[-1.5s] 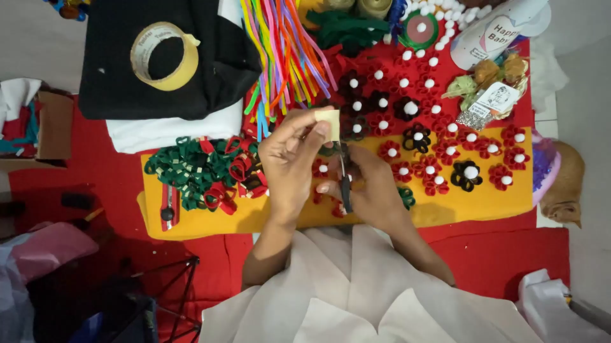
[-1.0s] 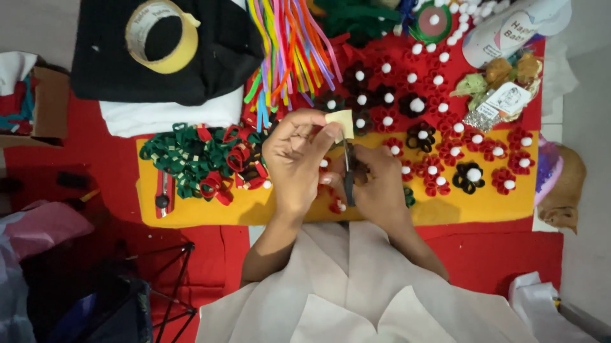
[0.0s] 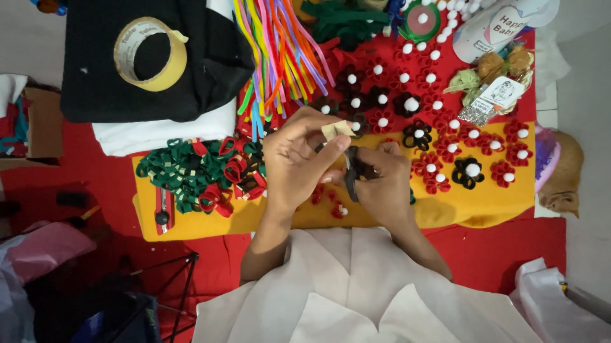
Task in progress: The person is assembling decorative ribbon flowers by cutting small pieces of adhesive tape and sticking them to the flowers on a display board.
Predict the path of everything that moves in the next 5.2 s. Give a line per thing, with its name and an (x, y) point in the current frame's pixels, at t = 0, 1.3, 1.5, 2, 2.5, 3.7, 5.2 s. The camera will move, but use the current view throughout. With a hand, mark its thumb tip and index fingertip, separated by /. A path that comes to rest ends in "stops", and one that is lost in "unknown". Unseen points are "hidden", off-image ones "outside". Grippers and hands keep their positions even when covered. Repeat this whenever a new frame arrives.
black-handled scissors: (349, 168) (396, 159) (402, 151) (392, 128) (351, 165) (352, 166) (340, 165)
piece of pale yellow tape: (337, 131) (330, 136) (333, 139) (331, 138) (326, 132) (327, 149) (315, 144)
left hand: (347, 137)/(341, 120) (348, 141)/(345, 138) (334, 138)/(337, 136) (332, 141)/(334, 134) (325, 133)/(328, 128) (324, 148)/(329, 143) (317, 142)/(320, 139)
right hand: (347, 166)/(348, 172) (344, 148)/(350, 143) (353, 148)/(361, 143) (346, 142)/(357, 129) (325, 186)/(341, 173) (331, 181)/(352, 192) (314, 186)/(337, 188)

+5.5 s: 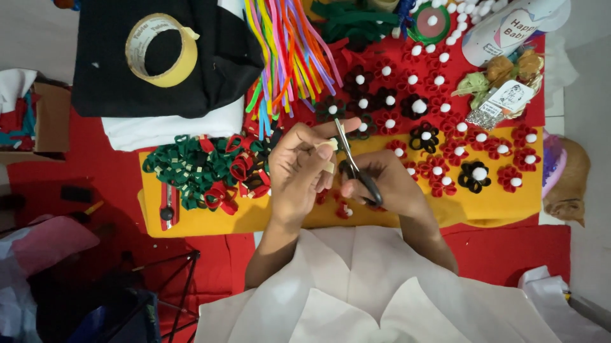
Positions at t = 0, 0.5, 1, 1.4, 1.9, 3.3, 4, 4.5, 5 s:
black-handled scissors: (352, 166) (348, 168) (359, 168) (355, 171) (354, 173) (357, 178) (377, 199) (380, 189) (432, 179)
piece of pale yellow tape: (328, 145) (326, 145) (332, 141) (341, 144) (335, 144) (339, 154) (347, 184) (351, 168) (365, 179)
left hand: (328, 145)/(328, 142) (326, 145)/(328, 141) (331, 144)/(330, 147) (341, 150)/(337, 152) (339, 150)/(326, 153) (342, 160)/(330, 158) (346, 181)/(340, 173) (361, 172)/(357, 167) (381, 188)/(373, 176)
right hand: (335, 190)/(349, 195) (335, 196)/(338, 198) (332, 194)/(347, 167) (343, 174)/(353, 171) (330, 198)/(347, 195) (392, 205)/(357, 213) (407, 232)/(358, 224) (345, 219)/(355, 177) (371, 172)/(374, 166)

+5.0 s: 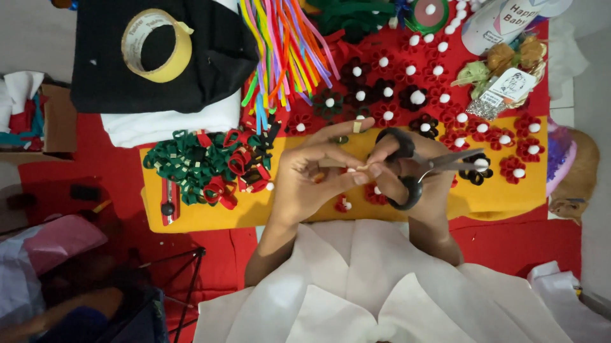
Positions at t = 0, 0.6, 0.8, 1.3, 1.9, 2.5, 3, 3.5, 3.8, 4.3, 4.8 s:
black-handled scissors: (425, 167) (381, 162) (359, 173) (358, 175) (373, 173) (358, 166) (343, 59) (278, 33) stops
piece of pale yellow tape: (359, 169) (338, 150) (339, 146) (334, 152) (331, 167) (324, 138) (279, 138) (265, 156) (286, 160) (276, 161) (271, 147)
left hand: (374, 177)/(366, 165) (337, 151)/(338, 148) (337, 148)/(338, 146) (338, 154)/(336, 155) (332, 168)/(332, 162) (324, 138)/(326, 131) (280, 140)/(280, 138) (283, 145)/(279, 147) (310, 158)/(298, 150) (298, 155)/(295, 148) (291, 167)/(287, 151)
right hand: (365, 162)/(368, 156) (344, 181)/(358, 154) (333, 198)/(350, 172) (343, 189)/(353, 184) (387, 200)/(369, 218) (339, 193)/(351, 187) (345, 86)/(361, 65) (289, 101)/(286, 105) (315, 157)/(300, 164) (316, 158)/(313, 157) (358, 155)/(358, 150)

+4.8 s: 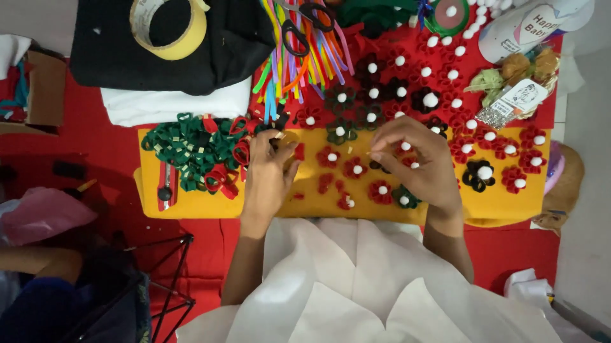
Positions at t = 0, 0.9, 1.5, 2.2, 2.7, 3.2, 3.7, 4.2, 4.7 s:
piece of pale yellow tape: (278, 139) (312, 130) (312, 132) (313, 136) (320, 146) (297, 152) (283, 155) (286, 155) (278, 153)
small red ribbon loop: (299, 152) (338, 145) (350, 146) (354, 144) (368, 141) (374, 135) hidden hidden hidden
left hand: (296, 161)/(294, 145) (341, 145)/(339, 142) (352, 146)/(350, 139) (352, 144)/(351, 138) (349, 156)/(355, 131) (315, 148)/(325, 140) (298, 150)/(303, 146) (303, 151)/(304, 149) (296, 147)/(298, 146)
right hand: (370, 155)/(371, 149) (363, 152)/(365, 151) (360, 143)/(362, 142) (362, 141)/(365, 137) (378, 141)/(380, 141) (382, 134)/(383, 135) (371, 144)/(377, 151) (355, 132)/(357, 134) (361, 130)/(361, 139)

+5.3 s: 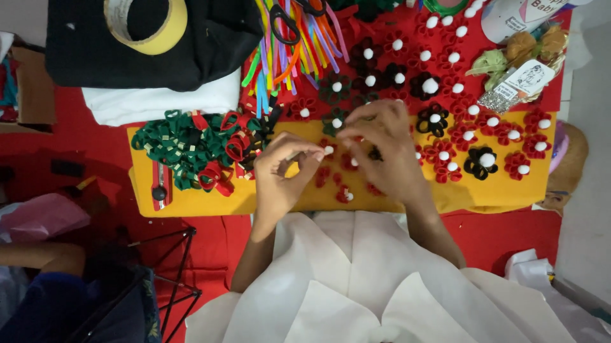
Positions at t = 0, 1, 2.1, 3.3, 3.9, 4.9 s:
left hand: (324, 152)/(322, 149) (298, 142)/(302, 139) (320, 152)/(310, 154) (348, 133)/(348, 123) (336, 132)/(334, 119) (334, 125)/(328, 122)
right hand: (342, 139)/(339, 136) (363, 118)/(364, 120) (350, 116)/(357, 120) (361, 119)/(357, 118) (367, 121)/(362, 121) (350, 129)/(358, 129)

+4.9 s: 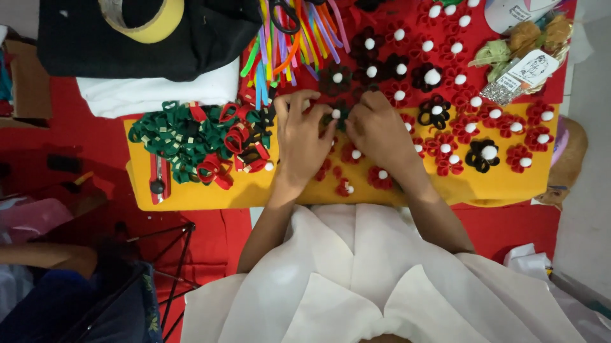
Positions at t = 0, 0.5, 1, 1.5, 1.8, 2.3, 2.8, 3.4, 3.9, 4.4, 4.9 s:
piece of pale yellow tape: hidden hidden (287, 130) (284, 150) (299, 147) stops
left hand: (332, 117)/(326, 113) (329, 115)/(330, 112) (284, 135)/(291, 108) (299, 147)/(297, 126) (290, 140)/(300, 122) (298, 131)/(309, 118) (302, 141)/(313, 129) (307, 128)/(298, 120) (272, 130)/(273, 121) (227, 145)/(224, 143) (240, 133)/(237, 132)
right hand: (349, 121)/(357, 121) (367, 116)/(363, 112) (374, 129)/(367, 127) (356, 147)/(355, 140) (381, 134)/(385, 131) (395, 122)/(398, 117) (390, 126)/(396, 121) (389, 115)/(397, 108) (391, 120)/(397, 116) (404, 126)/(415, 116) (394, 118)/(405, 107)

